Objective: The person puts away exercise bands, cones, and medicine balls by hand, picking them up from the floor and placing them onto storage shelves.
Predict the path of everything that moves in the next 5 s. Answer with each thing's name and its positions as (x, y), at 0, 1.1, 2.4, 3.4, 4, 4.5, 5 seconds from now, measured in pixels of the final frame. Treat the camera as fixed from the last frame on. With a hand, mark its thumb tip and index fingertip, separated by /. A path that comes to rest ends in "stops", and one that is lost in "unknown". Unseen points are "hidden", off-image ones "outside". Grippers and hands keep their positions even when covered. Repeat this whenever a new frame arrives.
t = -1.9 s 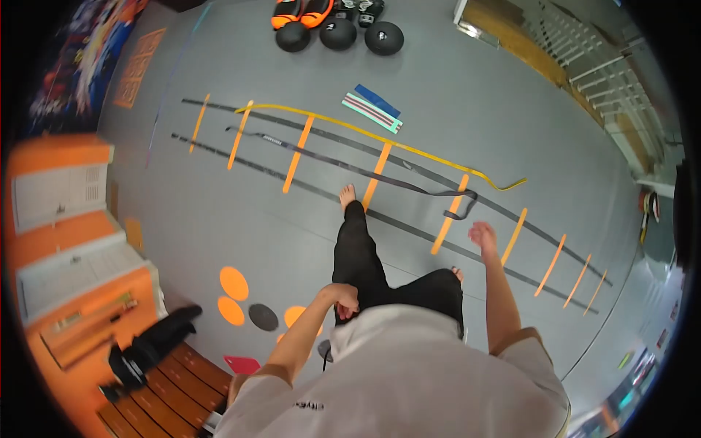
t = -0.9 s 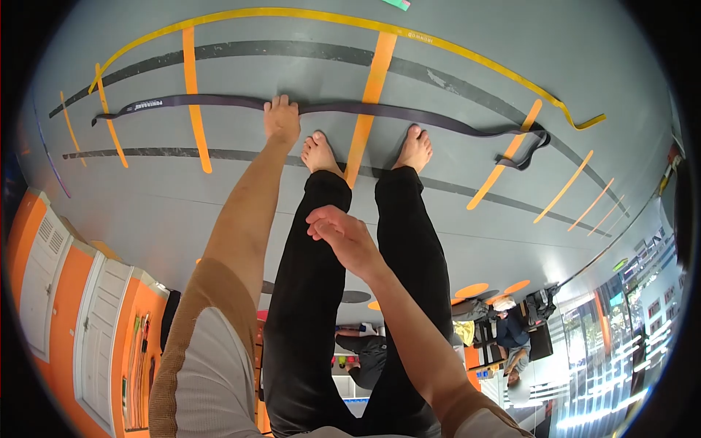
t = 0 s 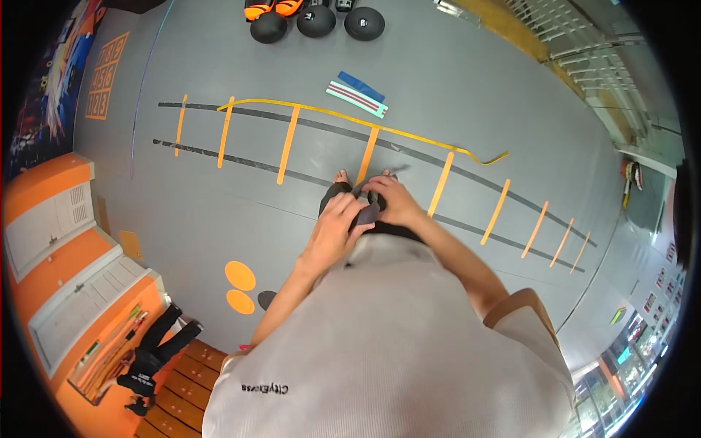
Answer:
purple resistance band: (369, 210) hidden (411, 32) (346, 138) (268, 122) (350, 182) (372, 136)

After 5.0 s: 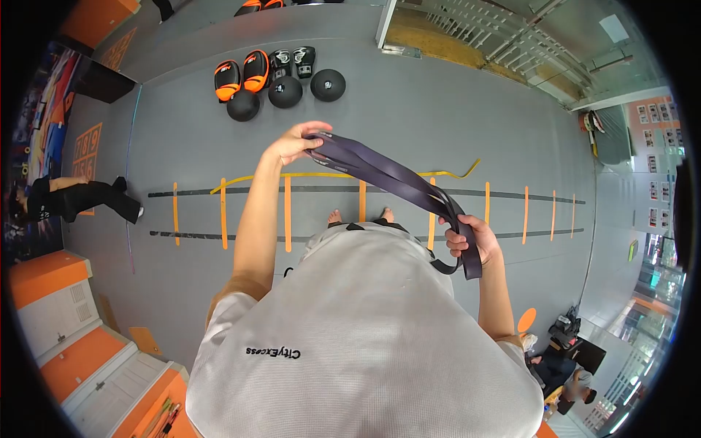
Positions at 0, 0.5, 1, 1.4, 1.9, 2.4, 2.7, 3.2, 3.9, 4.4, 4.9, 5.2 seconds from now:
purple resistance band: (392, 175) (500, 195) (559, 207) (562, 297) (532, 387) (507, 415) (518, 420) (516, 434) outside outside outside outside
left hand: (322, 143)/(331, 129) (487, 156)/(501, 153) (512, 239)/(517, 247) (544, 274)/(554, 273) (529, 389)/(530, 390) (515, 401)/(501, 400) (525, 360)/(516, 361) (530, 393)/(525, 394) (514, 371)/(512, 371) outside outside outside
right hand: (461, 216)/(445, 221) (500, 163)/(467, 171) (547, 218)/(538, 190) (535, 287)/(541, 278) (505, 370)/(524, 342) (498, 410)/(508, 398) (512, 413)/(515, 407) (508, 435)/(513, 427) outside outside outside outside

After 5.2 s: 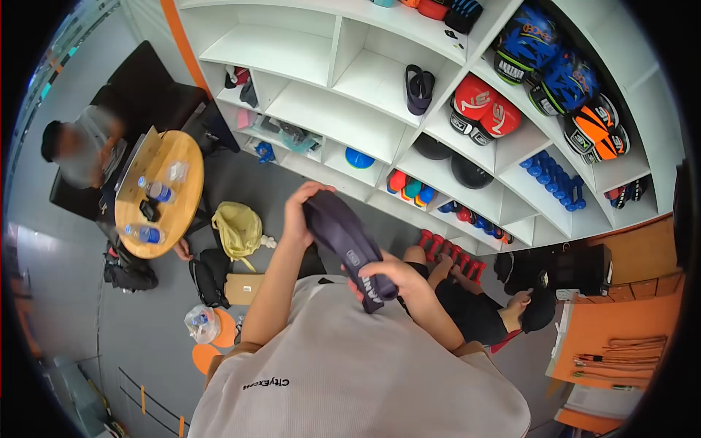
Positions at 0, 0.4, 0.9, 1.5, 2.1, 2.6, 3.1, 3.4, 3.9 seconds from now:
purple resistance band: (350, 243) (365, 118) (392, 76) (393, 72) (394, 76) (399, 78) (398, 90) hidden hidden
left hand: (317, 192)/(325, 192) (316, 143)/(321, 155) (293, 191)/(301, 193) (262, 188)/(269, 191) (311, 212)/(319, 213) (319, 318)/(324, 314) (376, 378)/(378, 373) (388, 395)/(388, 389) (421, 388)/(419, 384)
right hand: (363, 275)/(347, 266) (372, 129)/(363, 136) (385, 87)/(398, 92) (382, 82)/(408, 69) (364, 95)/(372, 80) (375, 93)/(381, 75) (366, 109)/(369, 93) (322, 307)/(318, 308) (269, 347)/(271, 344)

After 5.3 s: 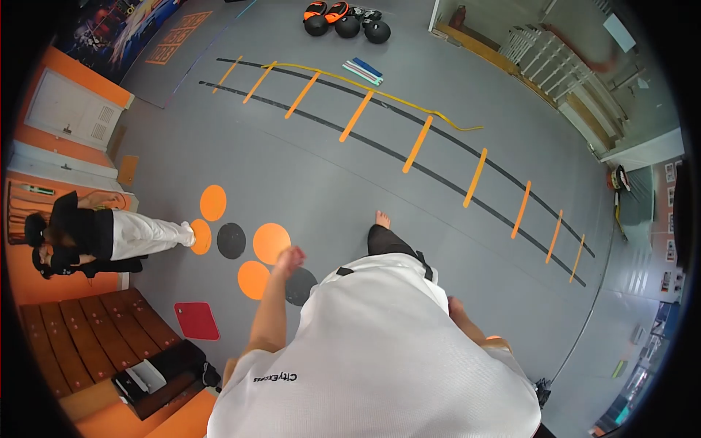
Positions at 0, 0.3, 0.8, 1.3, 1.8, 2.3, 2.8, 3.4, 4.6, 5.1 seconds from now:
yellow resistance band: (378, 92) (378, 92) (378, 92) (378, 92) (378, 92) (366, 88) (360, 57) outside outside outside
left hand: (296, 247)/(300, 250) (302, 262)/(305, 267) (268, 135)/(270, 138) (325, 46)/(324, 51) (357, 88)/(355, 89) (358, 88)/(357, 87) (356, 57)/(357, 56) outside (326, 8)/(327, 8) (301, 16)/(298, 19)
right hand: (446, 298)/(444, 301) (433, 174)/(436, 175) (409, 133)/(409, 137) (389, 82)/(387, 84) (357, 74)/(358, 74) (352, 72)/(353, 73) (361, 76)/(363, 75) (375, 12)/(379, 11) outside outside

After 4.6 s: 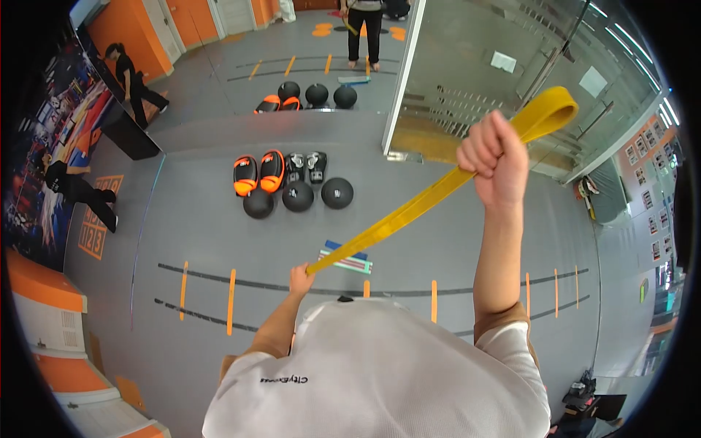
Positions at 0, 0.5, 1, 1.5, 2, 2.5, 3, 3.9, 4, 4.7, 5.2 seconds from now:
yellow resistance band: (411, 210) (411, 252) (370, 247) (416, 216) (411, 197) (389, 228) (411, 209) (402, 267) (374, 278) (431, 253) (451, 247)
left hand: (313, 271)/(311, 266) (283, 296)/(279, 297) (355, 251)/(355, 240) (353, 233)/(353, 238) (396, 199)/(391, 194) (382, 206)/(383, 193) (351, 185)/(380, 166) (374, 273)/(366, 297) (378, 260)/(378, 288) (378, 209)/(404, 223) (446, 276)/(438, 279)
right hand: (499, 110)/(501, 152) (501, 159)/(502, 184) (373, 225)/(368, 230) (416, 188)/(409, 202) (390, 199)/(382, 197) (365, 219)/(372, 203) (391, 183)/(392, 193) (410, 232)/(414, 238) (381, 268)/(376, 255) (420, 263)/(418, 258) (452, 239)/(449, 235)

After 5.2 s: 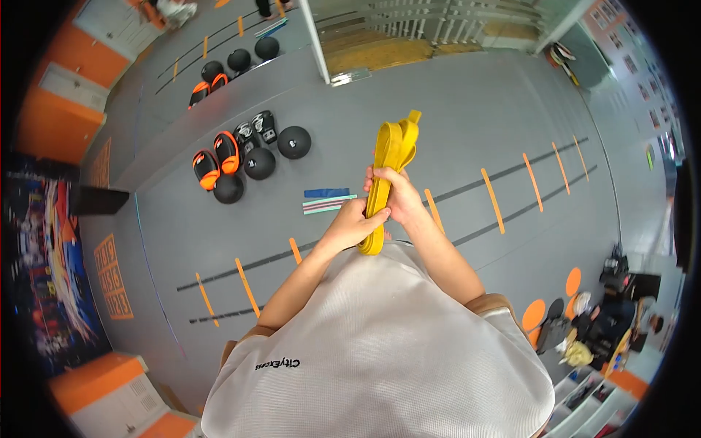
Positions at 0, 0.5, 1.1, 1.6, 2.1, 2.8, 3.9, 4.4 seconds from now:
yellow resistance band: (386, 175) (432, 220) (478, 409) outside (541, 435) outside (573, 427) (579, 426)
left hand: (389, 212)/(384, 217) (393, 260)/(401, 224) (451, 394)/(459, 385) (468, 415)/(467, 414) (555, 417)/(534, 426) (559, 428)/(550, 428) (575, 426)/(572, 421) (582, 425)/(579, 423)
right hand: (378, 168)/(375, 163) (433, 204)/(432, 216) (489, 420)/(485, 413) outside outside/(542, 436) outside (572, 430)/(574, 426) (579, 427)/(579, 424)

